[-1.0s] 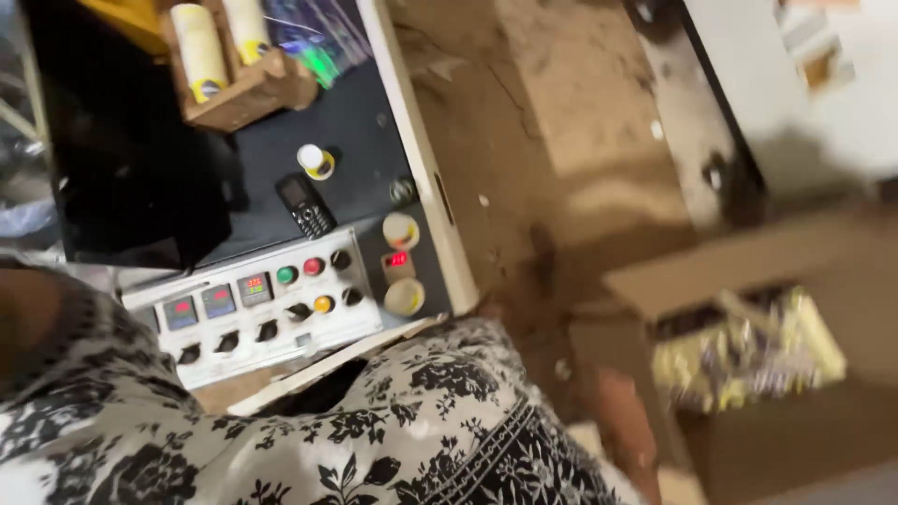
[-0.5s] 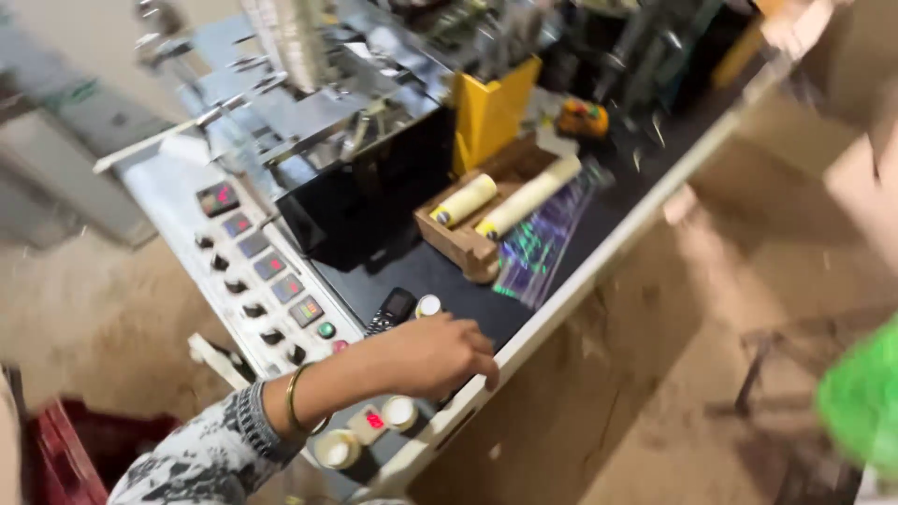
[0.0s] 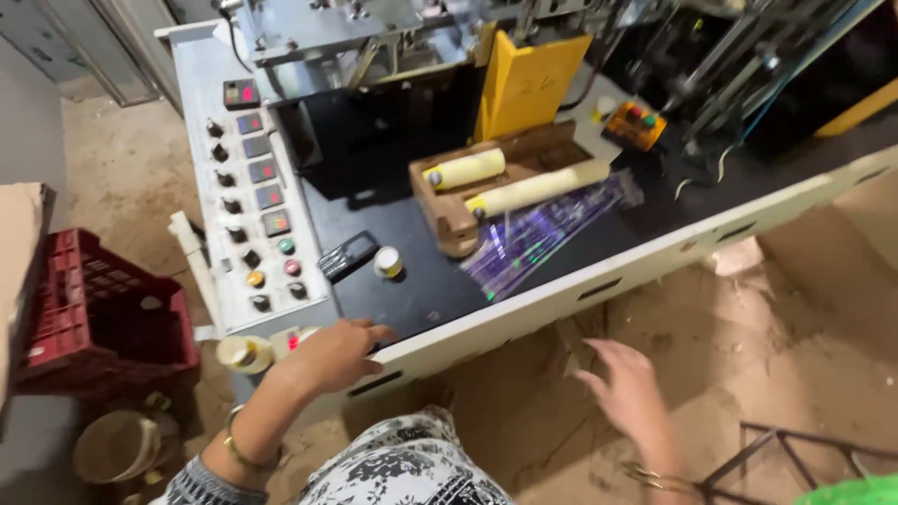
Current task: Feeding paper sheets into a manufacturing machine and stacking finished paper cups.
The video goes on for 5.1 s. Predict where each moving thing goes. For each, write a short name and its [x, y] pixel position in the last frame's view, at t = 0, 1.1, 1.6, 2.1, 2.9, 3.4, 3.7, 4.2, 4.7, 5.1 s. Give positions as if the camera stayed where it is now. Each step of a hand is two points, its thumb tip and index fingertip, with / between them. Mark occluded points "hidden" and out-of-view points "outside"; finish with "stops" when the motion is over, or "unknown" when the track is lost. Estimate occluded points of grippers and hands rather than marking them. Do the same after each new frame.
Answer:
long stack of yellow paper cups: hidden outside outside [812, 2] [559, 238] stops
medium stack of yellow paper cups: [572, 178] [572, 178] [572, 178] [572, 178] [572, 178] [578, 179] [592, 167] [525, 156] [525, 161] [516, 165]
left hand: [378, 370]/[397, 337] outside outside [670, 100]/[687, 55] [519, 216]/[521, 195] [536, 209]/[536, 180] [529, 215]/[526, 185] [507, 213]/[503, 194] [507, 184]/[504, 171] [544, 171]/[534, 141]

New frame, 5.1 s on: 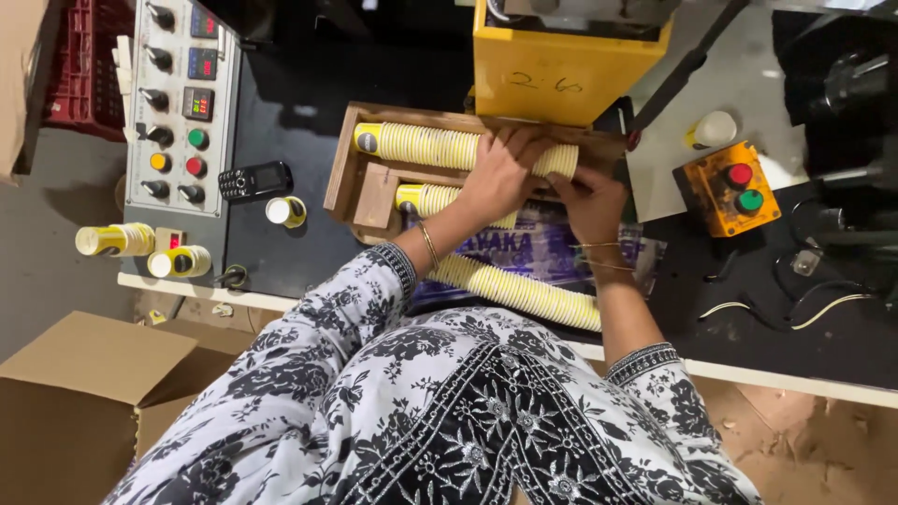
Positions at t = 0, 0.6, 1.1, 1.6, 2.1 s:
long stack of yellow paper cups: [511, 290] [511, 290] [511, 290] [506, 309] [483, 340]
short stack of yellow paper cups: [560, 160] [587, 219] [531, 206] [533, 209] [527, 229]
left hand: [543, 187]/[552, 138] [451, 201]/[454, 171] [426, 210]/[442, 181] [439, 252]/[443, 240] [519, 271]/[514, 218]
right hand: [554, 173]/[561, 166] [587, 234]/[596, 226] [526, 222]/[541, 210] [571, 279]/[563, 266] [538, 243]/[545, 237]

